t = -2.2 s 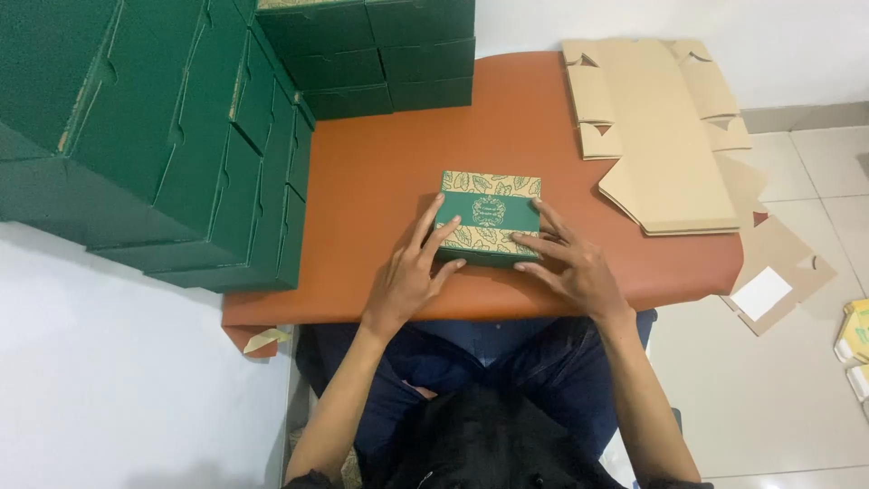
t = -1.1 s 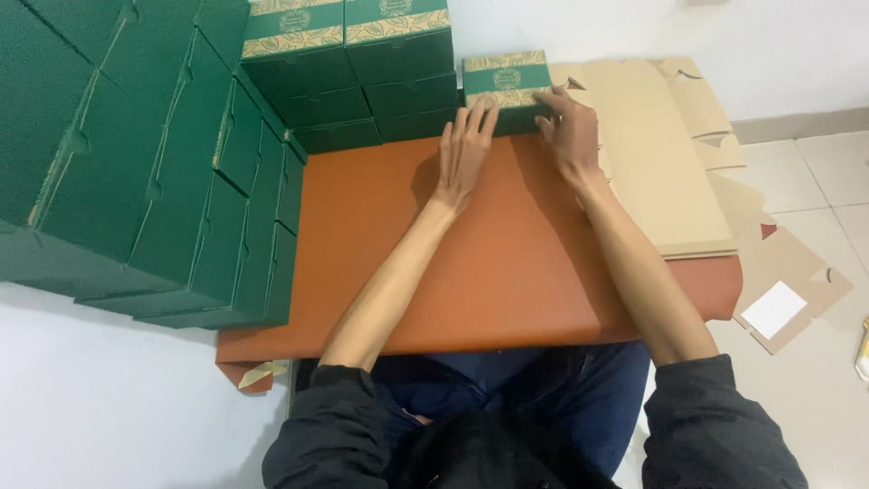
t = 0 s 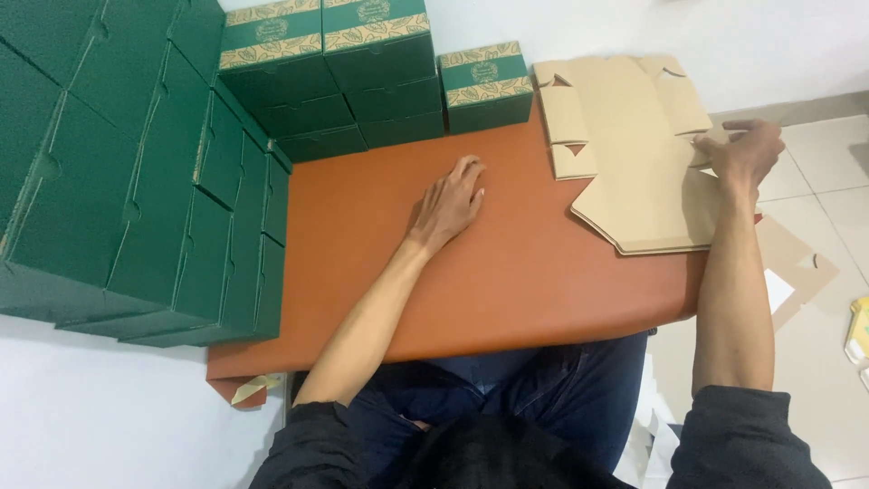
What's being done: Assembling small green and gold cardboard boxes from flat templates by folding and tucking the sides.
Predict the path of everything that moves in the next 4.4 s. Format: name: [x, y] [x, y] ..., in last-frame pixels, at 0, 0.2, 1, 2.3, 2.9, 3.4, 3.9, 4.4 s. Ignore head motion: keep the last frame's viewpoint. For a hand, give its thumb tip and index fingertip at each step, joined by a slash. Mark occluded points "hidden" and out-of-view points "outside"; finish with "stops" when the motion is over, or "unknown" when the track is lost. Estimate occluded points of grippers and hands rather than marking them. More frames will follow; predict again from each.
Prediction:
cardboard box template: [635, 152] [639, 146] [731, 139] [465, 261] [460, 255] stops
left hand: [478, 190]/[479, 167] [476, 191]/[478, 168] [480, 178]/[481, 144] [441, 302]/[414, 265] [442, 293]/[415, 260] [418, 304]/[383, 279] [487, 344]/[460, 301] [437, 329]/[419, 280]
right hand: [697, 140]/[726, 131] [715, 126]/[737, 123] outside/[838, 101] [533, 322]/[564, 285] [545, 304]/[540, 274] [497, 328]/[486, 317] [499, 322]/[487, 309] [502, 320]/[500, 285]

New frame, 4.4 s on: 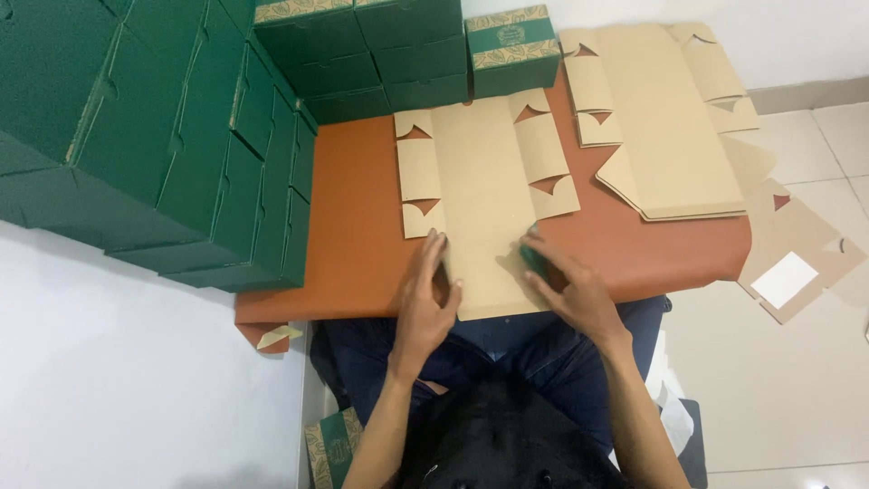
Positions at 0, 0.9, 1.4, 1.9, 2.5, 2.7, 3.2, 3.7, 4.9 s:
left hand: [459, 281]/[444, 232] [484, 295]/[464, 281] [477, 284]/[464, 281] [466, 279]/[456, 269] [469, 243]/[443, 207] [487, 246]/[462, 216] [475, 243]/[456, 203] [449, 240]/[457, 206] [461, 238]/[440, 208]
right hand: [524, 277]/[524, 242] [513, 292]/[534, 271] [540, 252]/[562, 232] [524, 239]/[526, 196] [519, 233]/[518, 215] [519, 232]/[518, 214] [517, 239]/[508, 200] [543, 227]/[553, 214] [542, 218]/[548, 201]

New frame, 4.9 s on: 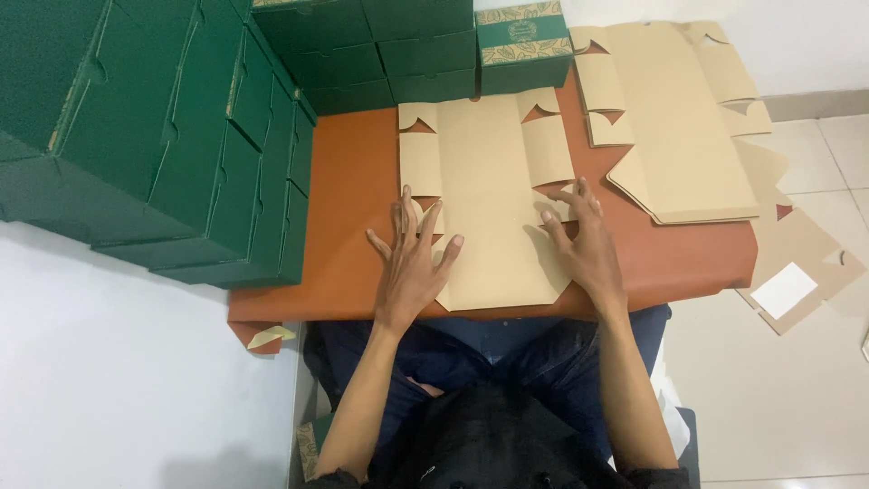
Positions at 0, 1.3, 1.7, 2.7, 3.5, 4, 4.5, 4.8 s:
cardboard box template: [489, 198] [499, 237] [504, 204] [496, 206] [495, 203] [496, 205] [498, 197] [493, 198]
left hand: [460, 236]/[440, 204] [433, 304]/[432, 272] [436, 214]/[417, 165] [468, 227]/[454, 195] [476, 182]/[466, 145] [454, 205]/[455, 130] [452, 210]/[432, 135] [441, 198]/[437, 191]
right hand: [542, 217]/[549, 200] [587, 294]/[588, 285] [555, 193]/[592, 161] [516, 218]/[527, 181] [518, 215]/[525, 180] [515, 221]/[533, 155] [529, 194]/[560, 124] [535, 189]/[537, 161]

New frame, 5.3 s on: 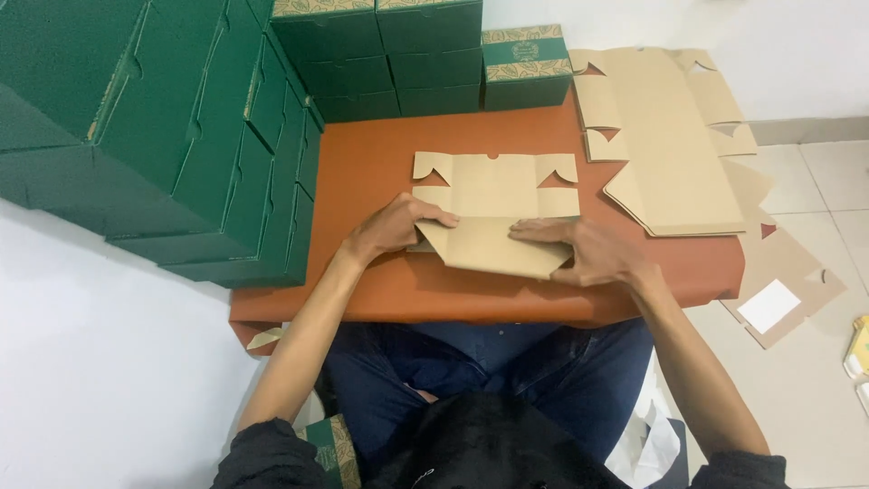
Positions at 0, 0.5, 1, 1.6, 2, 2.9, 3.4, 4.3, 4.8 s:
cardboard box template: [494, 217] [494, 218] [495, 221] [494, 220] [492, 222] [486, 244] [483, 242] [476, 204] [475, 205]
left hand: [430, 233]/[454, 224] [462, 248]/[471, 216] [479, 247]/[480, 215] [490, 256]/[483, 216] [500, 264]/[482, 214] [465, 278]/[440, 236] [461, 244]/[481, 192] [454, 268]/[443, 238] [439, 259]/[427, 240]
right hand: [551, 273]/[510, 238] [508, 238]/[504, 229] [508, 237]/[496, 223] [495, 237]/[495, 218] [497, 246]/[494, 220] [531, 229]/[526, 211] [505, 307]/[506, 292] [548, 274]/[574, 244] [490, 292]/[496, 267]

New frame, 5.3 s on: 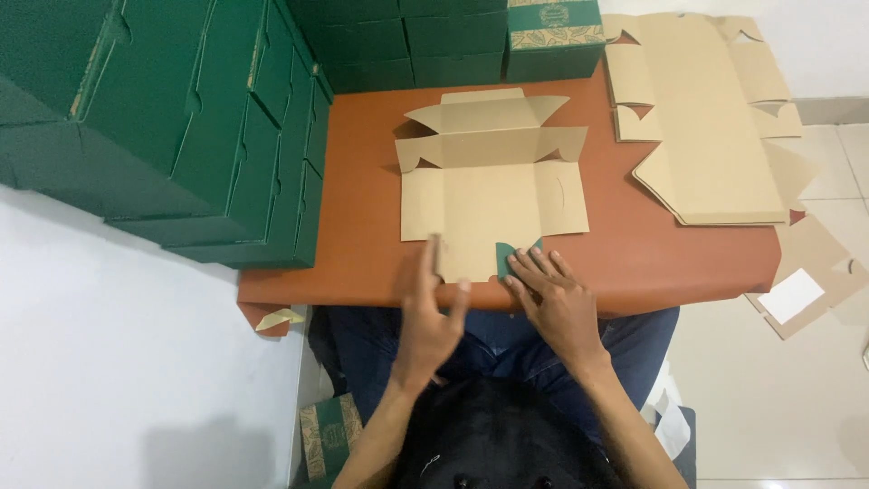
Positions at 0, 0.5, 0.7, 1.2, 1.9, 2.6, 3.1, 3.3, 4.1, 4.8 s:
cardboard box template: [490, 187] [488, 184] [489, 185] [491, 186] [495, 198] [494, 184] [504, 192] [506, 200] [500, 198] [498, 200]
left hand: [470, 282]/[434, 235] [505, 296]/[483, 255] [487, 288]/[464, 239] [481, 302]/[471, 240] [475, 247]/[481, 223] [473, 237]/[489, 203] [493, 271]/[484, 273] [499, 283]/[496, 282] [492, 278]/[509, 263] [443, 190]/[446, 182]
right hand: [507, 276]/[509, 257] [505, 283]/[505, 256] [505, 281]/[516, 247] [528, 278]/[531, 235] [528, 237]/[534, 230] [512, 233]/[512, 194] [578, 167]/[555, 181] [573, 166]/[564, 163] [525, 223]/[509, 204] [523, 231]/[503, 211]

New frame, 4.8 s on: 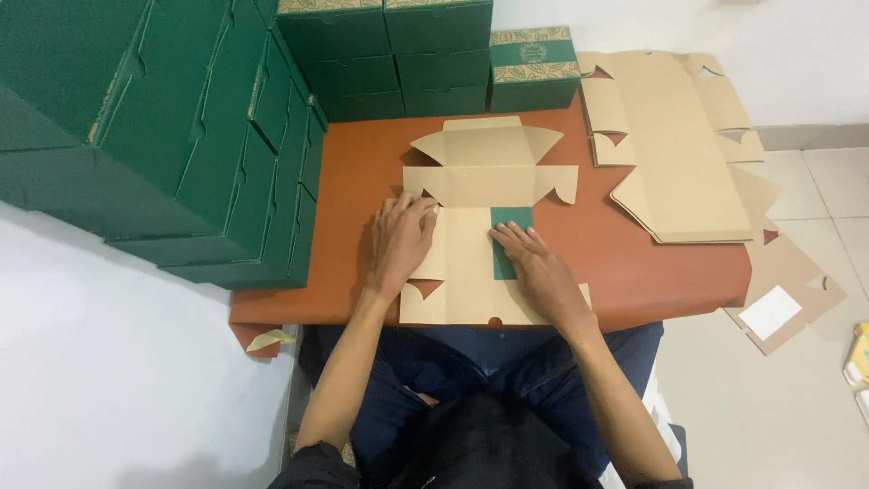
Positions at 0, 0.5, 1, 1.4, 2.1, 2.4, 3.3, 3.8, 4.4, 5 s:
cardboard box template: [486, 221] [489, 221] [486, 220] [491, 223] [503, 219] [525, 206] [520, 198] [526, 198] stops
left hand: [433, 212]/[436, 204] [472, 232]/[458, 212] [495, 273]/[471, 234] [458, 269]/[450, 225] [434, 218]/[437, 185] [453, 187]/[458, 145] [457, 253]/[465, 246] [478, 242]/[479, 229] [483, 248]/[482, 240] [485, 253]/[483, 242]
right hand: [510, 250]/[490, 232] [509, 248]/[489, 231] [510, 250]/[499, 227] [564, 185]/[564, 159] [625, 204]/[621, 184] [641, 227]/[650, 216] [509, 242]/[504, 234] [504, 245]/[495, 235] [620, 271]/[579, 228] [535, 241]/[539, 230]

